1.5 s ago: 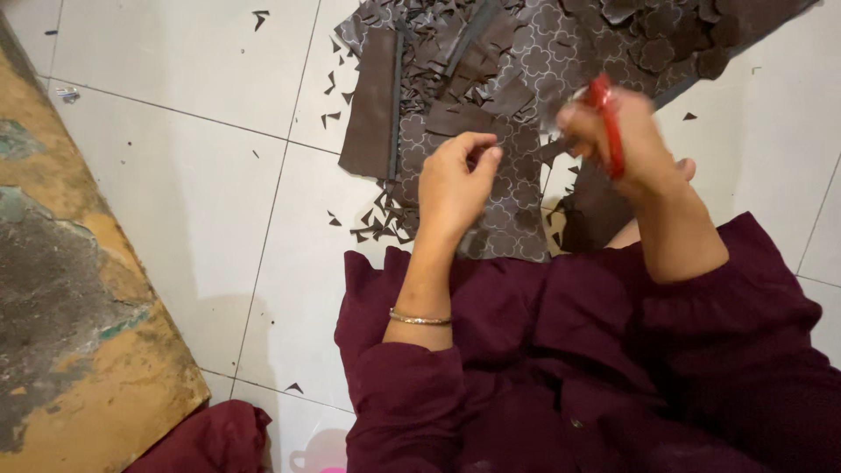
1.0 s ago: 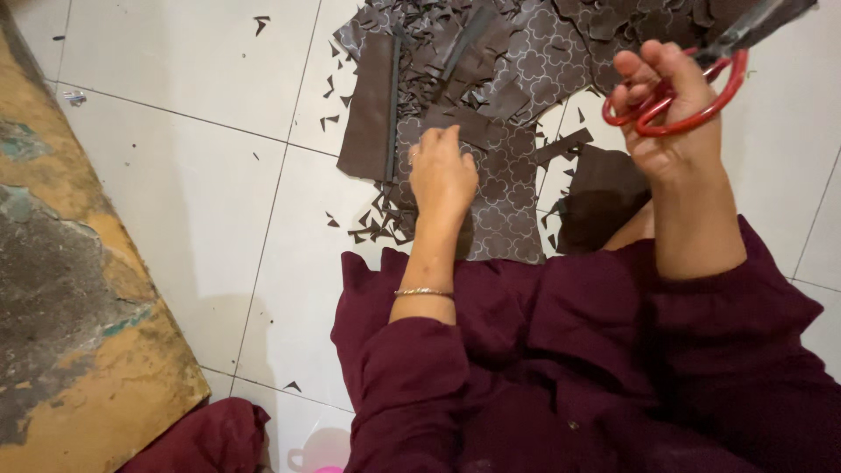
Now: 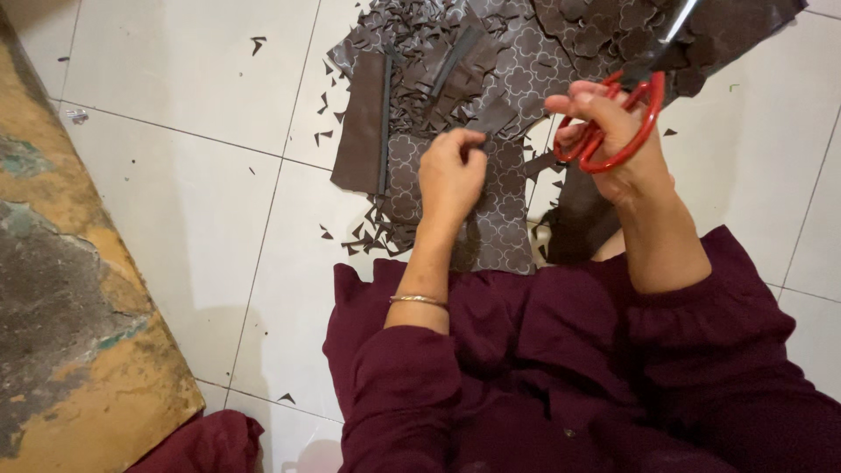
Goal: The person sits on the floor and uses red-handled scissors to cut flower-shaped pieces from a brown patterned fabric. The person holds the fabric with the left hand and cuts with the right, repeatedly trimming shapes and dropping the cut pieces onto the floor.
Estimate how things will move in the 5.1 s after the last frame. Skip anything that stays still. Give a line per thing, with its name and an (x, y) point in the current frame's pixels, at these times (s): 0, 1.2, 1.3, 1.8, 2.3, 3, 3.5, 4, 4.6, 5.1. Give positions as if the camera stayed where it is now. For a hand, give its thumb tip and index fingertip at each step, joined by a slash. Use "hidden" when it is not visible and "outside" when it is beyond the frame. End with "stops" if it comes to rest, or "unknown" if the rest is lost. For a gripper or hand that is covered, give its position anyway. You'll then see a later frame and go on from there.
red-handled scissors: (639, 74) (579, 108) (565, 114) (524, 136) (502, 162) (501, 153) (509, 154) (517, 156) (523, 155) (519, 162)
brown flower-patterned fabric piece: (490, 121) (499, 167) (492, 168) (433, 112) (438, 109) (463, 110) (462, 116) (460, 123) (452, 131) (456, 139)
left hand: (476, 146)/(478, 133) (492, 178)/(497, 173) (492, 165)/(495, 157) (431, 132)/(420, 116) (442, 128)/(426, 113) (467, 133)/(444, 109) (467, 134)/(444, 107) (468, 136)/(447, 111) (466, 139)/(446, 113) (475, 149)/(448, 116)
right hand: (580, 91)/(573, 82) (533, 158)/(533, 137) (525, 161)/(524, 137) (521, 167)/(506, 167) (502, 207)/(496, 189) (516, 204)/(509, 194) (524, 201)/(531, 196) (531, 197)/(550, 198) (542, 192)/(555, 201) (541, 195)/(523, 202)

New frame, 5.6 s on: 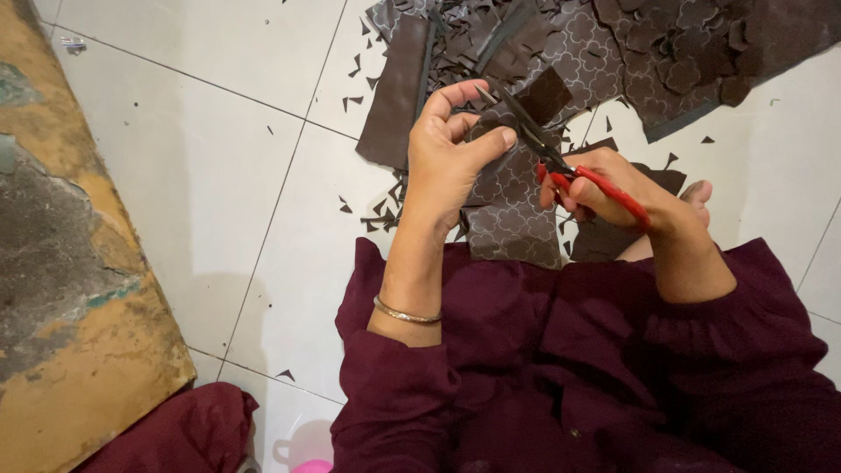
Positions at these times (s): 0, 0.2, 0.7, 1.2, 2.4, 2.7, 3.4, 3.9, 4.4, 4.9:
red-handled scissors: (549, 155) (550, 156) (585, 119) (635, 80) (566, 120) (543, 135) (541, 141) (545, 141) stops
brown flower-patterned fabric piece: (494, 122) (492, 121) (469, 130) hidden (493, 91) (484, 90) (501, 100) stops
left hand: (509, 134)/(486, 88) (509, 133)/(484, 85) (480, 134)/(464, 89) (482, 133)/(485, 103) (497, 96)/(499, 88) (492, 95)/(483, 86) (516, 108)/(500, 95) stops
right hand: (567, 180)/(551, 203) (580, 184)/(559, 208) (582, 143)/(577, 169) (678, 88)/(585, 142) (555, 152)/(539, 146) (540, 178)/(522, 160) (543, 170)/(521, 181) (556, 162)/(535, 193) (577, 171)/(525, 193) (582, 169)/(549, 202)

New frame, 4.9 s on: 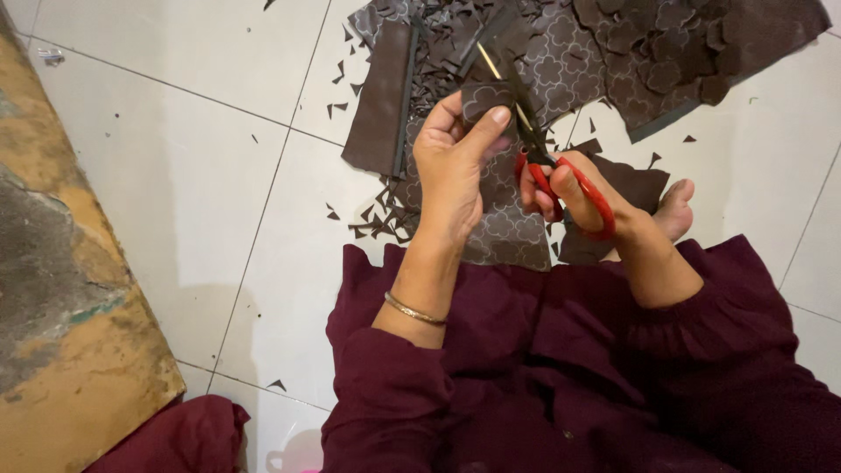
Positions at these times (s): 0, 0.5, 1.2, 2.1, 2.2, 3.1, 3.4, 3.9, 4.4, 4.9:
red-handled scissors: (532, 139) (539, 140) (541, 141) (550, 138) (553, 124) (538, 139) (544, 142) (535, 142) (537, 139) (544, 143)
right hand: (567, 171)/(537, 203) (568, 173)/(552, 201) (572, 178)/(542, 194) (583, 158)/(554, 195) (562, 153)/(536, 173) (557, 176)/(526, 183) (572, 179)/(541, 191) (574, 185)/(526, 190) (561, 190)/(521, 184) (579, 184)/(547, 195)

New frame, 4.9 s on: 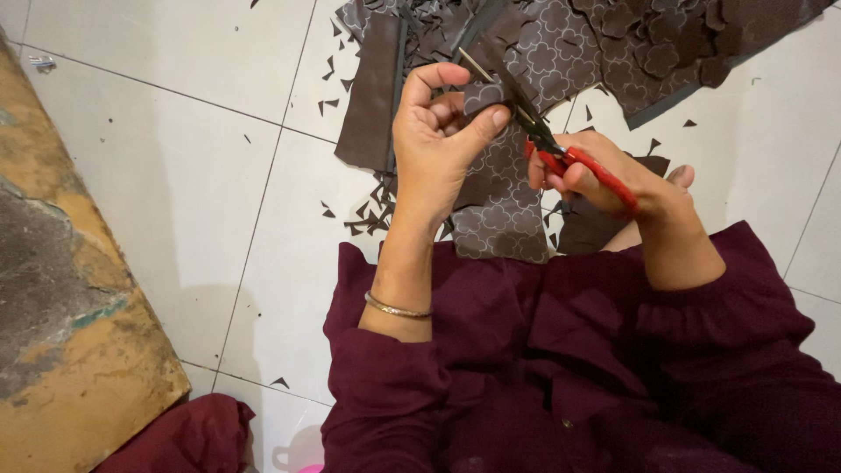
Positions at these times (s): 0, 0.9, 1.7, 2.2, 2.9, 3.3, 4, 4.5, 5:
red-handled scissors: (539, 133) (537, 135) (594, 89) (550, 111) (525, 129) (526, 128) (527, 131) (528, 127) (535, 129)
brown flower-patterned fabric piece: (484, 100) (479, 98) (528, 130) (476, 93) (484, 96) stops
left hand: (501, 113)/(467, 77) (499, 108)/(461, 83) (526, 145)/(524, 110) (479, 100)/(471, 93) (488, 103)/(477, 95) (492, 100)/(480, 93) (498, 99)/(481, 88) (496, 98)/(481, 86) (495, 100)/(495, 108)
right hand: (574, 174)/(544, 185) (571, 169)/(551, 192) (552, 126)/(555, 121) (544, 137)/(521, 138) (527, 168)/(502, 162) (531, 161)/(506, 167) (545, 154)/(513, 185) (549, 147)/(526, 196) (541, 172)/(510, 159)

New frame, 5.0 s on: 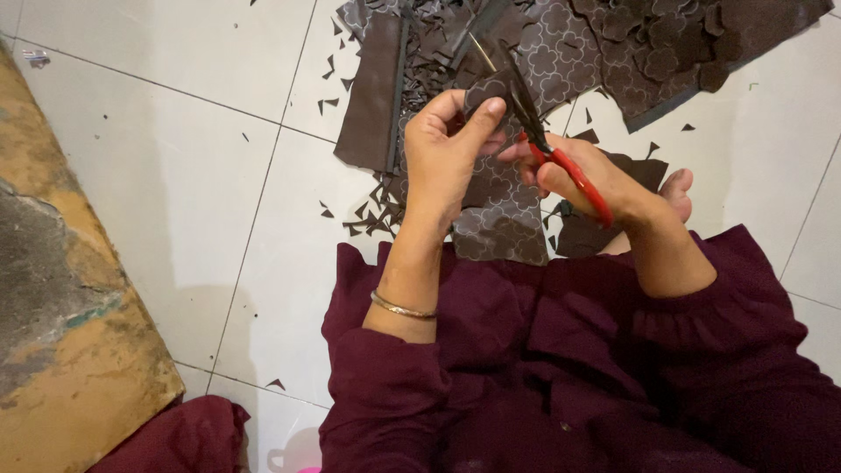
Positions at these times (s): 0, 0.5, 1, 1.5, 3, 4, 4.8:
red-handled scissors: (535, 131) (530, 129) (536, 135) (537, 135) (541, 141) (542, 140) (564, 104)
brown flower-patterned fabric piece: (486, 99) (493, 103) (490, 108) (497, 114) (508, 125) (489, 118) (501, 118)
left hand: (496, 101)/(495, 109) (502, 110)/(499, 116) (500, 112)/(497, 116) (509, 117)/(503, 126) (518, 126)/(511, 139) (501, 125)/(501, 125) (492, 133)/(510, 119)
right hand: (541, 174)/(509, 161) (544, 162)/(510, 174) (564, 167)/(531, 192) (579, 175)/(529, 200) (590, 180)/(517, 193) (557, 187)/(530, 179) (553, 140)/(543, 155)

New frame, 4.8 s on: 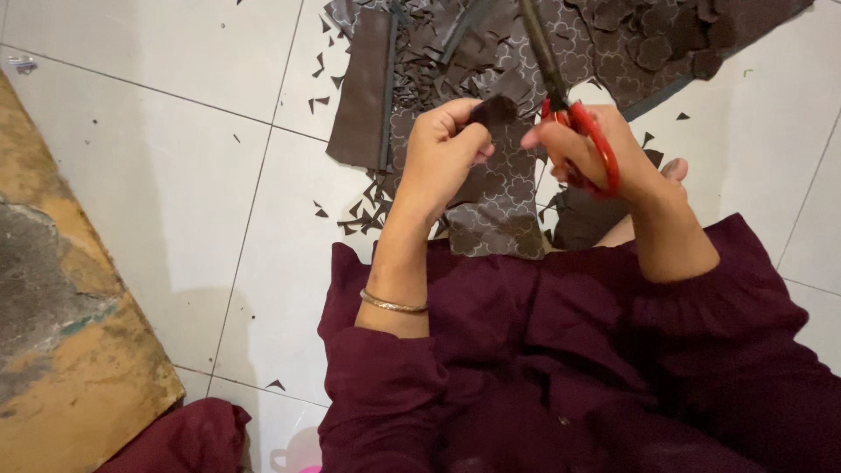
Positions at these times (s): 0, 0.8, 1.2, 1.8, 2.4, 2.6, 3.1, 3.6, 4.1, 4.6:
red-handled scissors: (557, 96) (545, 104) (719, 56) (671, 51) (580, 66) (596, 60) (629, 63) (614, 60) (519, 120) (518, 127)
small brown fabric square: hidden hidden hidden hidden (501, 99) (512, 97) (538, 120) (530, 101) (469, 82) (471, 81)
left hand: (486, 128)/(504, 113) (515, 117)/(513, 122) (480, 140)/(466, 96) (458, 169)/(456, 146) (489, 101)/(483, 85) (491, 117)/(496, 100) (517, 126)/(508, 92) (519, 120)/(510, 98) (470, 90)/(459, 81) (474, 87)/(461, 81)
right hand: (547, 133)/(538, 148) (535, 150)/(544, 159) (693, 31)/(674, 34) (621, 52)/(604, 54) (531, 116)/(530, 105) (541, 107)/(541, 96) (566, 108)/(561, 91) (546, 112)/(548, 99) (520, 166)/(498, 148) (532, 180)/(489, 160)

